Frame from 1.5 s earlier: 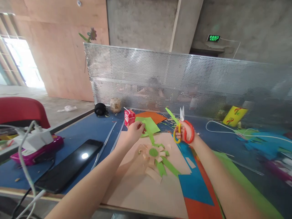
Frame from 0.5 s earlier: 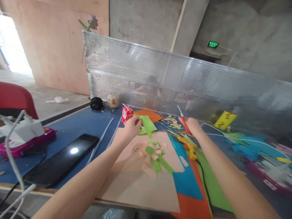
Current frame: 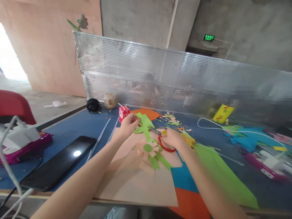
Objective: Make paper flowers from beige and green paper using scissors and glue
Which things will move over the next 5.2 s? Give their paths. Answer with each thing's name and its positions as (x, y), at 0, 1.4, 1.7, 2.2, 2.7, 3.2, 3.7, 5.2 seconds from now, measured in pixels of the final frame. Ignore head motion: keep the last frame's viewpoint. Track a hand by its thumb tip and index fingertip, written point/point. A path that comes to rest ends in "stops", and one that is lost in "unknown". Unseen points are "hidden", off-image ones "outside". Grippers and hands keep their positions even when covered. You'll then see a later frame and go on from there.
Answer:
red and yellow scissors: (162, 137) (170, 147) (170, 147) (170, 147) (170, 147) (170, 147) (164, 133) (161, 136)
beige and green paper flower with ribbon tails: (148, 148) (154, 135) (154, 137) (154, 137) (155, 138) (155, 134) (165, 154) (161, 165)
wide green paper strip: (145, 129) (159, 120) hidden hidden hidden hidden hidden hidden
left hand: (141, 120)/(138, 120) (153, 133)/(150, 123) (155, 136)/(155, 128) (154, 133)/(153, 125) (155, 133)/(154, 123) (155, 131)/(150, 131) (168, 148)/(165, 144) (160, 164)/(164, 154)
right hand: (162, 137)/(165, 137) (164, 129)/(163, 128) (159, 135)/(157, 134) (158, 140)/(157, 133) (159, 138)/(158, 132) (164, 133)/(163, 130) (164, 129)/(165, 130) (139, 128)/(137, 120)

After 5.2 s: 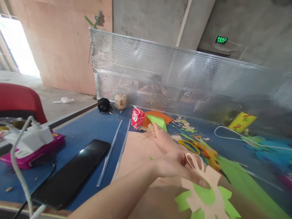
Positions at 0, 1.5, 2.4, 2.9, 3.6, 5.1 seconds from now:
beige and green paper flower with ribbon tails: (205, 193) (207, 210) (212, 207) (214, 209) (201, 166) (189, 141)
beige paper flower with orange center: (149, 131) (143, 149) (149, 147) (151, 152) (163, 149) (163, 149)
left hand: (209, 193)/(201, 175) outside/(216, 202) (223, 216)/(213, 190) (227, 217)/(217, 194) (206, 163)/(193, 156) (186, 161)/(189, 156)
right hand: (155, 133)/(152, 124) (159, 148)/(154, 141) (149, 153)/(148, 140) (151, 143)/(151, 136) (164, 121)/(161, 119) (194, 146)/(188, 144)

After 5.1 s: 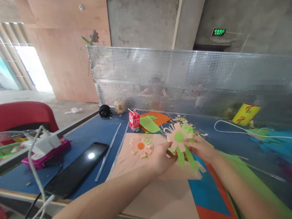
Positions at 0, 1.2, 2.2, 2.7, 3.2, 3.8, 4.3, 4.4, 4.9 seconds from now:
beige and green paper flower with ribbon tails: (179, 137) (176, 144) (173, 151) (180, 148) (182, 142) (176, 148) (172, 145) (172, 146) (175, 145)
wide green paper strip: hidden (159, 127) (165, 133) (166, 137) (165, 133) (164, 129) (161, 127) (161, 127) (162, 130)
left hand: (176, 156)/(180, 151) (158, 133)/(165, 127) (164, 136)/(170, 130) (168, 146)/(166, 126) (170, 141)/(173, 144) (170, 133)/(169, 139) (168, 134)/(166, 137) stops
right hand: (182, 142)/(178, 140) (178, 145)/(177, 144) (177, 147)/(177, 147) (182, 142)/(185, 144) (183, 138)/(185, 138) (177, 144)/(178, 145) (185, 131)/(179, 137) (186, 130)/(179, 138) (178, 144)/(178, 139)

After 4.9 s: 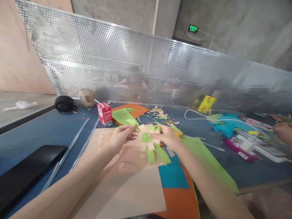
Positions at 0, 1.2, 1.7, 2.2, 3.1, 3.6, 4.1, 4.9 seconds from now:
beige and green paper flower with ribbon tails: (146, 137) (146, 135) (142, 131) (144, 135) (146, 144) (149, 149) (149, 148) (148, 145)
wide green paper strip: (133, 123) (133, 121) (129, 120) (130, 123) (134, 122) (139, 127) stops
left hand: (138, 125)/(137, 131) (143, 131)/(138, 134) (138, 127)/(134, 130) (137, 126)/(135, 131) (142, 135)/(143, 136) (144, 139)/(146, 140) (144, 138)/(146, 138) (135, 128)/(135, 115)
right hand: (149, 135)/(150, 131) (157, 130)/(155, 122) (163, 126)/(159, 120) (150, 139)/(150, 131) (152, 140)/(149, 127) (147, 143)/(145, 132) (148, 141)/(146, 131) (148, 139)/(147, 127)

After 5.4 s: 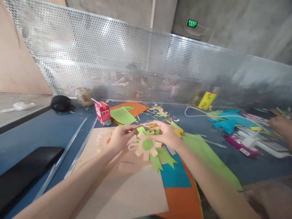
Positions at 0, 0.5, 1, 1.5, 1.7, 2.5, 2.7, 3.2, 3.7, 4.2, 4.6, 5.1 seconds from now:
red and yellow scissors: (152, 128) (152, 128) (152, 128) (152, 128) (152, 128) (152, 128) (151, 135) (151, 133) (148, 133) stops
beige and green paper flower with ribbon tails: (148, 144) (150, 141) (149, 142) (149, 142) (149, 145) (147, 161) stops
wide green paper strip: (141, 130) (141, 128) (141, 129) (142, 129) (141, 130) (130, 119) (129, 119) (129, 115) (124, 112) (130, 112) (125, 110) (132, 113)
left hand: (138, 129)/(141, 126) (140, 129)/(141, 126) (140, 128)/(142, 128) (142, 130)/(144, 132) (139, 129)/(141, 131) (132, 121)/(131, 125) (133, 123)/(132, 127) (128, 120)/(130, 119) (120, 116)/(122, 113) (125, 118)/(127, 115) (121, 116)/(122, 112) (127, 119)/(123, 109)
right hand: (148, 138)/(147, 125) (151, 134)/(150, 124) (150, 136)/(148, 126) (150, 135)/(148, 126) (150, 138)/(146, 128) (155, 138)/(157, 137) (155, 137)/(155, 132) (156, 135)/(157, 129) (149, 133)/(150, 127) (148, 135)/(149, 132) (148, 135)/(151, 136) (148, 134)/(150, 136)

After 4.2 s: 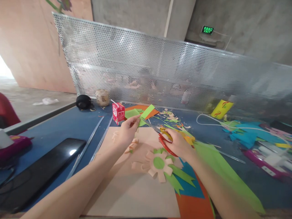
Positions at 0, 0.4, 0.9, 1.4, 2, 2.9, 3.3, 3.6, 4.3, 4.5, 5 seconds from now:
red and yellow scissors: (162, 135) (163, 136) (163, 134) (164, 135) (163, 135) (166, 135) (167, 135) stops
wide green paper strip: (145, 114) (141, 112) (147, 115) (148, 115) (148, 115) (147, 115) (147, 118) (145, 120) (146, 120) (148, 118) (143, 122)
left hand: (141, 119)/(141, 116) (138, 117)/(138, 113) (142, 121)/(138, 111) (142, 121)/(139, 111) (143, 121)/(140, 111) (144, 122)/(140, 114) (145, 122)/(141, 114) (143, 122)/(139, 114) (143, 123)/(140, 116) (144, 124)/(141, 116) (143, 123)/(140, 118)
right hand: (161, 137)/(162, 135) (161, 138)/(163, 139) (161, 137)/(162, 139) (161, 137)/(163, 140) (161, 138)/(161, 140) (161, 137)/(163, 139) (161, 137)/(164, 141) (162, 138)/(165, 141) (162, 137)/(165, 142) (163, 138)/(165, 142) (163, 138)/(167, 143)

